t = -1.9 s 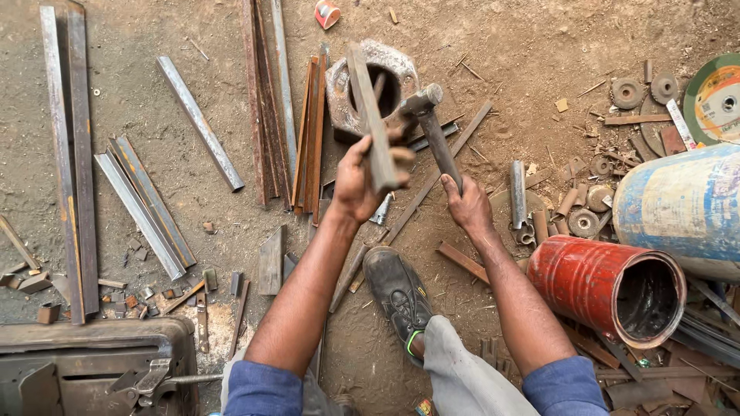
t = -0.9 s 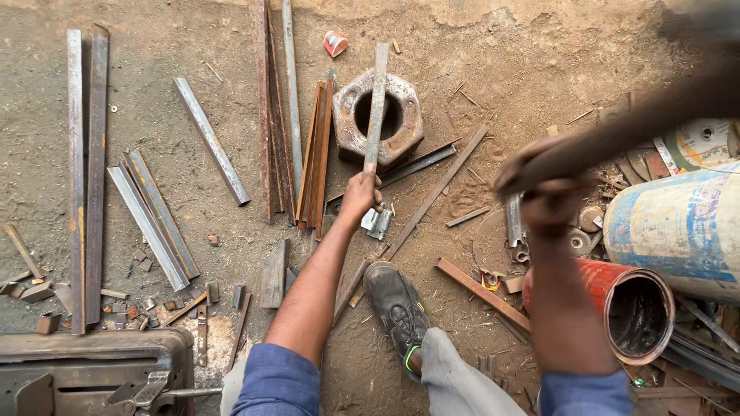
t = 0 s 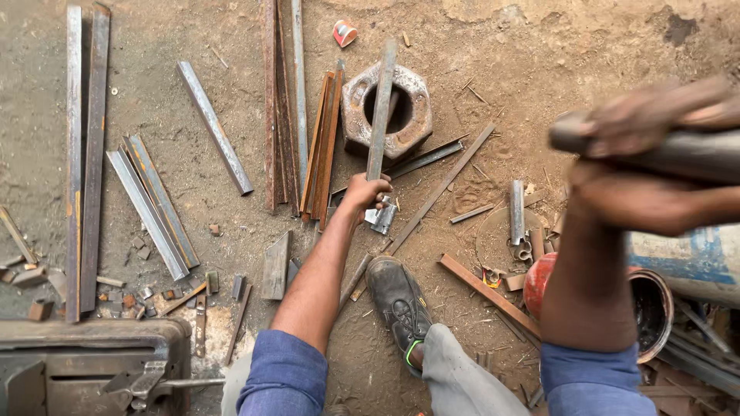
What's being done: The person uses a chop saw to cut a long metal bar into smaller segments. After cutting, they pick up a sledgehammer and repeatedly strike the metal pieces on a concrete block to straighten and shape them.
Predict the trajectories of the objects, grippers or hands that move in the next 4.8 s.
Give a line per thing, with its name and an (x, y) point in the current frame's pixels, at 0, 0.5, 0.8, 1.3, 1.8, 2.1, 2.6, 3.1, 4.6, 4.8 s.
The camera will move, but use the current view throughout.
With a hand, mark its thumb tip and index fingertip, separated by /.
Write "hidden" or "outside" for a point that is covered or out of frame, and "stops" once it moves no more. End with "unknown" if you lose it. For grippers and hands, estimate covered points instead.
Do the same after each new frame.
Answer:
sledgehammer with dark handle: (688, 154) (555, 63) (677, 175) (441, 152) (441, 172) (443, 173) (444, 162) (696, 182) (441, 176) (444, 177)
short grey angle iron bar: (380, 116) (387, 114) (391, 114) (383, 122) (418, 94) (420, 93) (403, 112) (395, 106) (418, 94) (426, 92)
left hand: (391, 186)/(389, 179) (383, 181)/(368, 175) (368, 176)/(359, 171) (390, 181)/(383, 189) (409, 116)/(449, 116) (407, 109)/(447, 126) (398, 153)/(417, 166) (390, 177)/(387, 174) (403, 107)/(447, 129) (419, 105)/(455, 130)
right hand: (698, 175)/(642, 126) (534, 122)/(508, 125) (601, 176)/(580, 135) (449, 198)/(455, 208) (449, 202)/(457, 207) (447, 202)/(456, 209) (452, 206)/(447, 223) (623, 191)/(596, 166) (448, 205)/(457, 207) (447, 205)/(453, 212)

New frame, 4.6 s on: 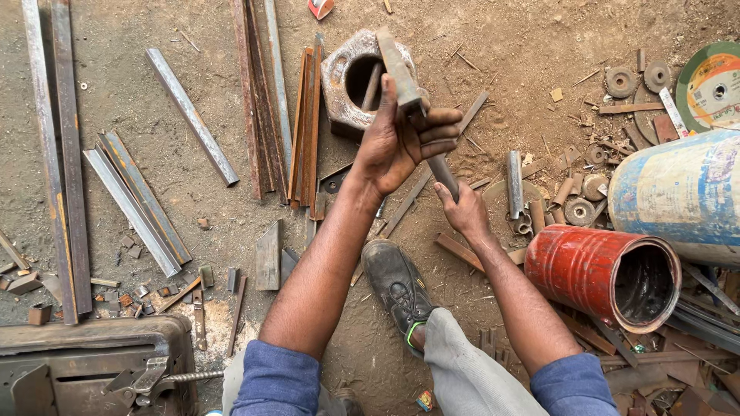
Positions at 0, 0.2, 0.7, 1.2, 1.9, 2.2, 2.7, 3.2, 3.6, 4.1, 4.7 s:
sledgehammer with dark handle: (432, 156) (435, 157) (495, 92) (461, 89) (430, 140) (435, 147) (439, 141) (439, 140) (439, 146) (439, 147) (524, 76)
short grey angle iron bar: (397, 69) (406, 67) (374, 110) (377, 106) (392, 98) (409, 70) (396, 89) (385, 76) (389, 88) (390, 88) (388, 83)
left hand: (382, 85)/(430, 107) (398, 82)/(440, 107) (361, 153)/(376, 181) (363, 142)/(372, 163) (391, 130)/(399, 102) (397, 85)/(422, 88) (406, 134)/(405, 134) (384, 133)/(381, 148) (389, 161)/(372, 137) (393, 146)/(373, 147) (361, 144)/(357, 152)
right hand: (441, 186)/(451, 188) (439, 186)/(447, 193) (492, 166)/(474, 170) (459, 133)/(459, 128) (445, 182)/(456, 186) (444, 182)/(453, 190) (452, 189)/(450, 206) (452, 190)/(451, 205) (452, 192)/(453, 207) (452, 194)/(451, 208) (500, 164)/(484, 163)

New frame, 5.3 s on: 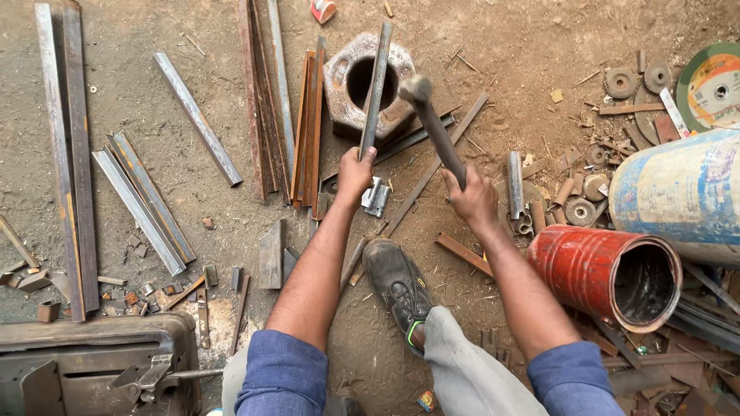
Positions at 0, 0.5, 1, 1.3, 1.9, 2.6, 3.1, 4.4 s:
sledgehammer with dark handle: (432, 125) (437, 121) (442, 102) (420, 146) (423, 142) stops
left hand: (374, 147)/(371, 162) (363, 142)/(376, 152) (369, 149)/(369, 153) (346, 148)/(371, 152) (358, 152)/(379, 160) (369, 147)/(379, 154) (369, 149)/(380, 153) (367, 153)/(377, 155)
right hand: (450, 172)/(462, 172) (453, 179)/(449, 184) (453, 159)/(455, 163) (440, 188)/(456, 183) (439, 190)/(452, 184) (438, 191)/(450, 189) (437, 191)/(449, 188) (435, 190)/(444, 194)

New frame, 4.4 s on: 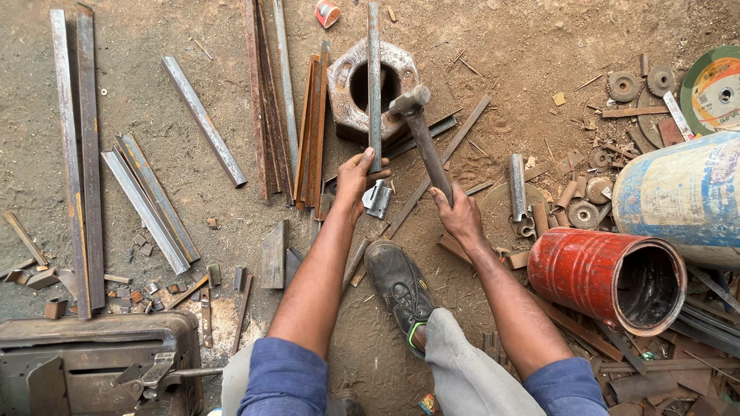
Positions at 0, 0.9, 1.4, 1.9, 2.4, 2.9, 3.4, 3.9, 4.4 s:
sledgehammer with dark handle: (423, 139) (436, 117) (420, 130) (422, 137) (421, 154) (427, 166) (426, 166) (423, 172) (564, 117)
short grey angle iron bar: (375, 88) (374, 100) (370, 142) (371, 167) (366, 117) (380, 95) (372, 86) (379, 85) (373, 108)
left hand: (368, 153)/(378, 155) (375, 147)/(379, 165) (369, 195)/(376, 210) (370, 223)/(375, 234) (375, 180)/(363, 166) (376, 120)/(416, 111) (365, 112)/(402, 104) (366, 100)/(418, 121) (374, 143)/(375, 170)
right hand: (436, 190)/(445, 194) (443, 181)/(445, 175) (431, 188)/(434, 184) (437, 191)/(439, 188) (437, 201)/(444, 197) (436, 201)/(443, 201) (435, 201)/(442, 199) (431, 203)/(431, 212) (502, 193)/(482, 186)

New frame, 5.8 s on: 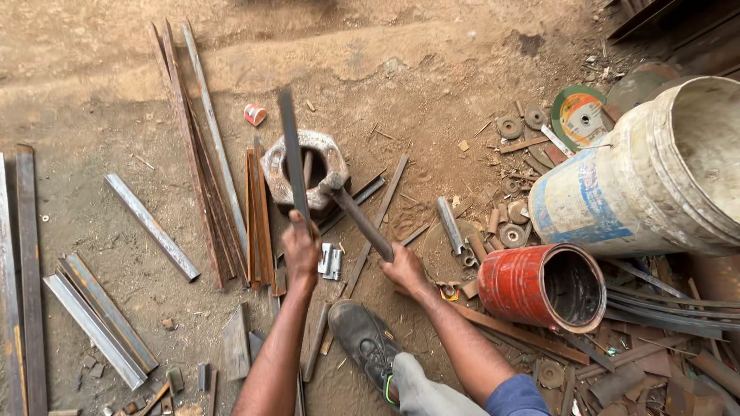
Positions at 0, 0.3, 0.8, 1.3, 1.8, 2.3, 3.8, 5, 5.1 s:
sledgehammer with dark handle: (355, 215) (356, 211) (355, 214) (356, 214) (363, 226) (368, 240) (353, 184) (366, 228) (366, 231)
short grey angle iron bar: (294, 159) (302, 184) (304, 191) (305, 190) (319, 203) (315, 182) (325, 203) (157, 237) (157, 237)
short silvery angle iron bar: (95, 332) (95, 332) (95, 332) (95, 332) (95, 332) (95, 332) (95, 332) (95, 332) outside
left hand: (295, 215)/(311, 238) (290, 194)/(308, 201) (306, 239)/(306, 245) (307, 239)/(309, 250) (313, 232)/(326, 230) (299, 206)/(324, 198) (312, 260)/(293, 229) (126, 384)/(70, 391) (124, 388)/(72, 391)
right hand: (381, 263)/(389, 251) (381, 261)/(389, 249) (381, 264)/(388, 251) (381, 264)/(389, 253) (379, 270)/(386, 260) (379, 276)/(386, 262) (377, 238)/(383, 229) (390, 276)/(398, 268) (389, 276)/(396, 267)

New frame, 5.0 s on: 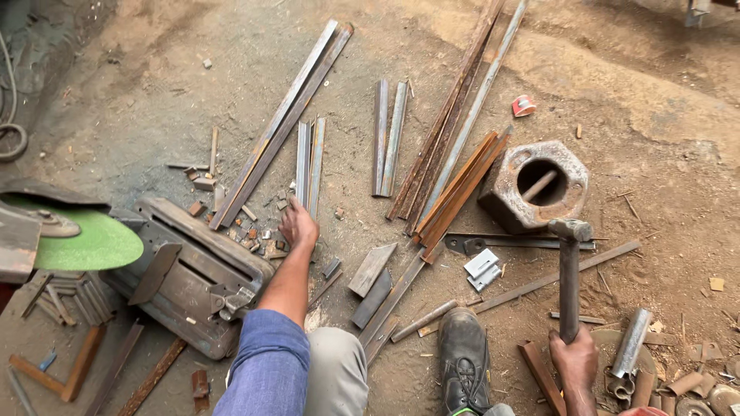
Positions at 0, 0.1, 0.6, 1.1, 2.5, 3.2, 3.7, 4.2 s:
sledgehammer with dark handle: (569, 275) (566, 278) (567, 288) (561, 284) (570, 295) (728, 245) (581, 268) (559, 271)
short silvery angle iron bar: (303, 165) (301, 172) (384, 169) (529, 220) (563, 205) (544, 204) (501, 202) (406, 159)
left hand: (313, 223)/(288, 198) (311, 224)/(290, 200) (402, 209)/(403, 193) (497, 251)/(501, 255) (538, 252)/(529, 244) (503, 232)/(487, 241) (468, 229)/(451, 236) (361, 208)/(341, 192)
right hand: (554, 333)/(567, 334) (552, 332)/(566, 332) (555, 344)/(567, 338) (554, 346)/(565, 343) (539, 344)/(543, 353) (630, 275)/(646, 277) (578, 332)/(586, 329) (552, 332)/(563, 325)

